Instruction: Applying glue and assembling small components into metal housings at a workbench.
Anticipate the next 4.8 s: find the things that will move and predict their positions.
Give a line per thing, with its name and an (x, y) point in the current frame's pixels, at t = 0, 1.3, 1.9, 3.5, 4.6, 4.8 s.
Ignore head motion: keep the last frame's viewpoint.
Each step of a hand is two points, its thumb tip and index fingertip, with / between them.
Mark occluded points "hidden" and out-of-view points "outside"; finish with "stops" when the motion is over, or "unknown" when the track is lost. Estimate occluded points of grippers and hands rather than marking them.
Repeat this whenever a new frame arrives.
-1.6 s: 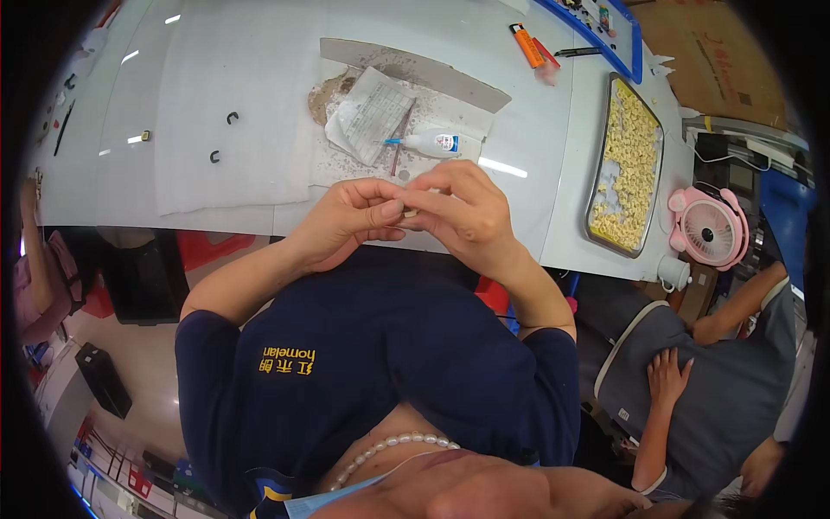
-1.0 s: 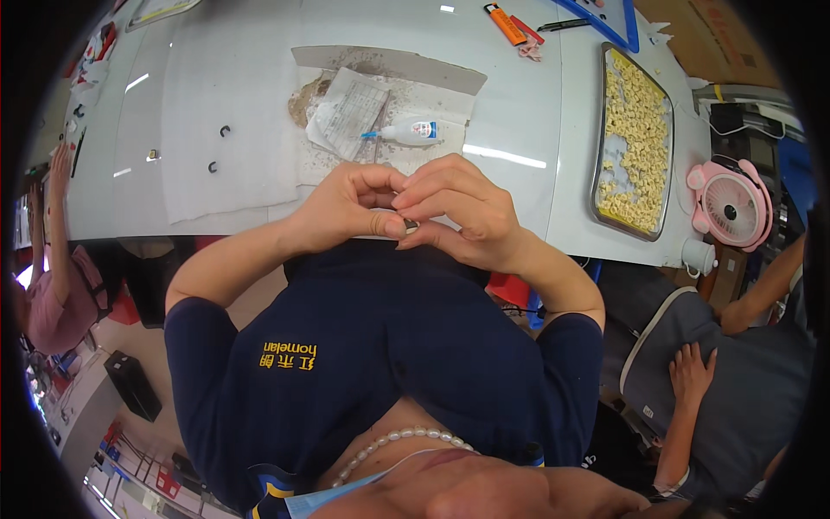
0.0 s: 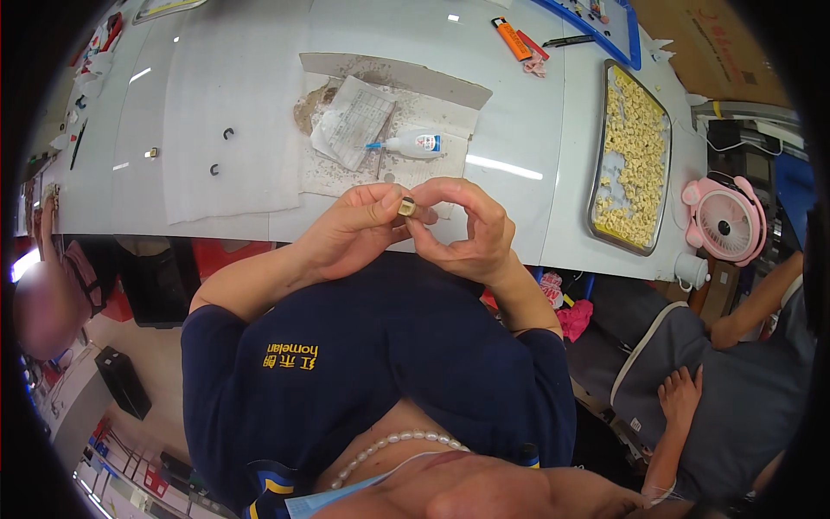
white glue bottle with blue nozzle: (415, 144) (421, 151) (470, 234) (444, 247) (419, 136) (419, 136)
black C-shaped clip: (407, 202) (154, 139) stops
small cream-gold housing: (406, 209) (157, 139) stops
black C-shaped clip: (228, 132) (232, 132) (379, 214) (374, 220) (345, 192) (368, 193)
left hand: (392, 194)/(412, 210) (239, 141)/(237, 127) (374, 228)/(382, 203) (371, 232)/(374, 209) (344, 205)/(344, 179) (366, 208)/(366, 181)
right hand: (414, 218)/(441, 184) (424, 166)/(432, 139) (466, 235)/(478, 229) (435, 247)/(457, 243) (582, 142)/(586, 136) (619, 151)/(622, 141)

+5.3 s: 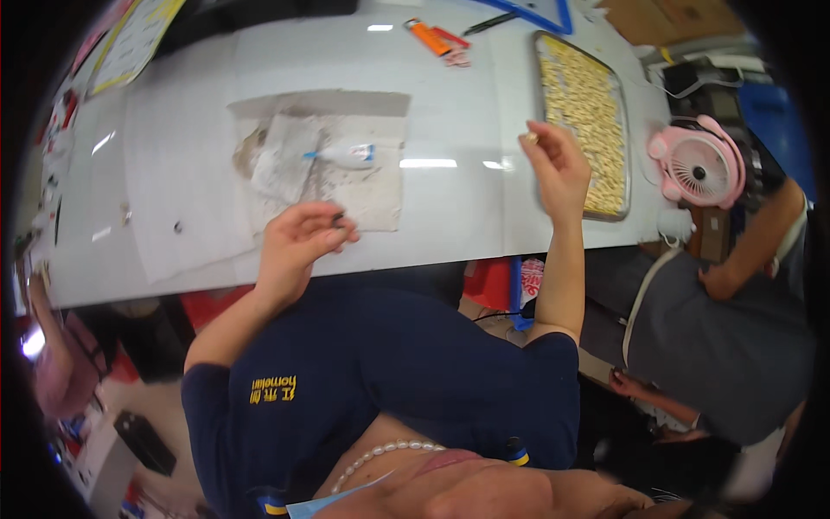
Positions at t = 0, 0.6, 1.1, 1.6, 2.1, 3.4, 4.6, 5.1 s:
white glue bottle with blue nozzle: (349, 156) (349, 156) (349, 156) (349, 156) (349, 156) (349, 156) (391, 260) (375, 263)
black C-shaped clip: (338, 218) (353, 226) (344, 261) (360, 254) (373, 234) (126, 215) stops
small cream-gold housing: (532, 138) (356, 226) (351, 262) (363, 257) (373, 241) (127, 214) stops
black C-shaped clip: (178, 227) (178, 227) (178, 227) (178, 227) (178, 227) (188, 225) (331, 245) (330, 247)
left hand: (335, 235)/(335, 210) (334, 233)/(343, 219) (321, 265)/(333, 248) (349, 266)/(358, 248) (362, 231)/(380, 235) (178, 235)/(171, 222) (323, 258)/(326, 232) (321, 260)/(326, 233)
right hand: (524, 144)/(528, 125) (352, 235)/(345, 214) (337, 268)/(328, 244) (353, 271)/(355, 244) (382, 244)/(382, 225) (407, 151)/(408, 141) (396, 263)/(412, 253) (379, 268)/(398, 261)

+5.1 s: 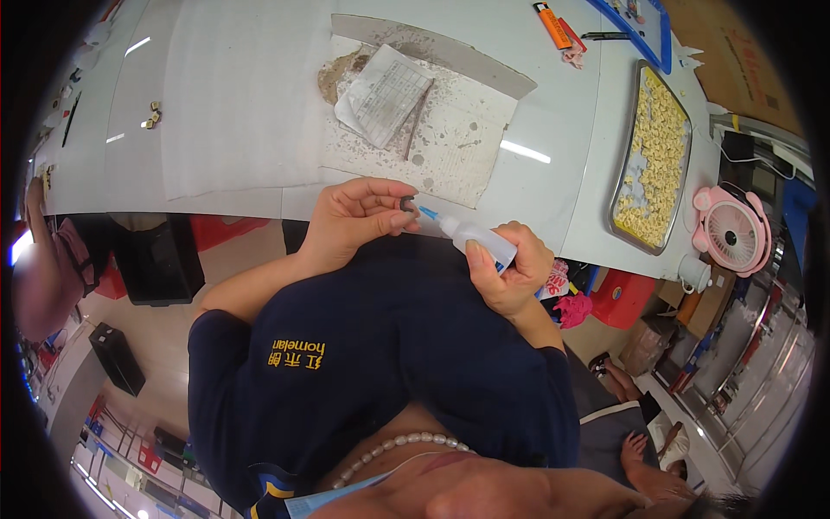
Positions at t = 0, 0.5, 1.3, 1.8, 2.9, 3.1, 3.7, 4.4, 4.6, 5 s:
white glue bottle with blue nozzle: (480, 241) (481, 245) (484, 250) (476, 125) (474, 116) stops
black C-shaped clip: (406, 204) (409, 204) (406, 206) (382, 171) (436, 187) (430, 189) (424, 195) (433, 234) (441, 227) (452, 205)
small cream-gold housing: hidden hidden hidden hidden (490, 200) (452, 200) (428, 200) (436, 240) (443, 232) (449, 212)
left hand: (399, 216)/(410, 189) (402, 218)/(413, 191) (399, 219)/(409, 191) (378, 187)/(383, 155) (427, 198)/(438, 172) (416, 197)/(431, 177) (412, 189)/(429, 179) (425, 241)/(436, 220) (432, 237)/(445, 215) (439, 197)/(460, 206)

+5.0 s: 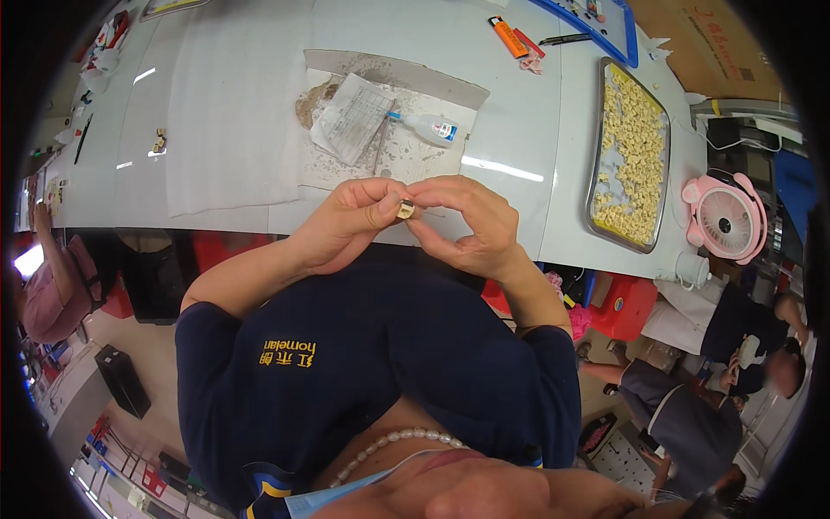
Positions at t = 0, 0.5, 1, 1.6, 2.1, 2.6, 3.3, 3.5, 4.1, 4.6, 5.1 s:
small cream piece: hidden hidden hidden hidden hidden hidden hidden (661, 73) (661, 73) (658, 92) hidden
left hand: (392, 196)/(416, 207) (384, 190)/(414, 202) (275, 158)/(271, 147) (139, 125)/(133, 122) (169, 131)/(160, 123) (214, 171)/(202, 152) (214, 179)/(204, 160) (217, 178)/(206, 160) (222, 179)/(209, 159) (216, 176)/(201, 159) (213, 177)/(198, 164)
right hand: (416, 217)/(420, 195) (417, 212)/(418, 193) (432, 186)/(441, 163) (563, 215)/(569, 209) (580, 221)/(587, 213) (522, 245)/(525, 225) (529, 256)/(530, 267) (520, 260)/(523, 254) (555, 181)/(555, 175) (654, 90)/(656, 92) (610, 134)/(613, 127)

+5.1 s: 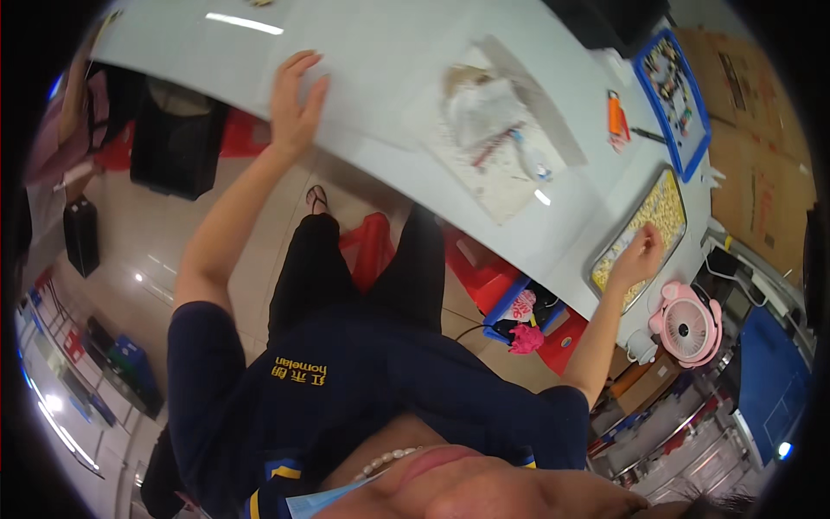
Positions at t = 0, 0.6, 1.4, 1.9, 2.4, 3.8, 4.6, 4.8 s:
red plastic stool: (370, 249) (350, 275) (330, 325) (328, 327) (296, 320) stops
left hand: (321, 82)/(313, 61) (293, 275)/(292, 268) (318, 319)/(318, 322) (309, 337)/(308, 343) (339, 324)/(330, 312) (296, 126)/(287, 116) stops
right hand: (640, 228)/(644, 225) (419, 272)/(419, 263) (424, 267)/(428, 258) (424, 270)/(427, 261) (429, 286)/(432, 272) (372, 72)/(374, 70) (321, 67)/(313, 59) (324, 61)/(317, 54)

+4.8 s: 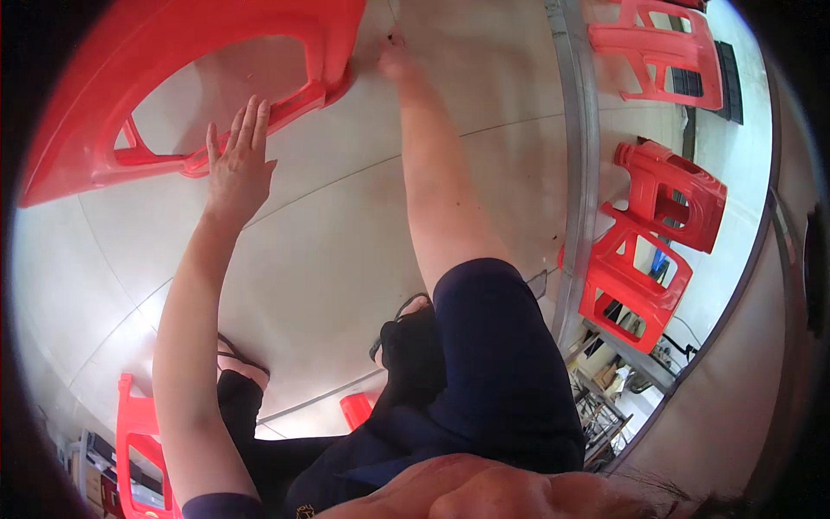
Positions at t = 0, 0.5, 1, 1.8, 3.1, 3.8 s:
left hand: (277, 149)/(282, 93) (279, 143)/(286, 95) (265, 136)/(268, 97) (261, 140)/(249, 87) (253, 111)/(262, 70) (273, 138)/(276, 84)
right hand: (394, 52)/(396, 33) (412, 63)/(415, 56) (536, 247)/(536, 239) (547, 241)/(549, 239) (441, 325)/(434, 318) (418, 379)/(412, 375)

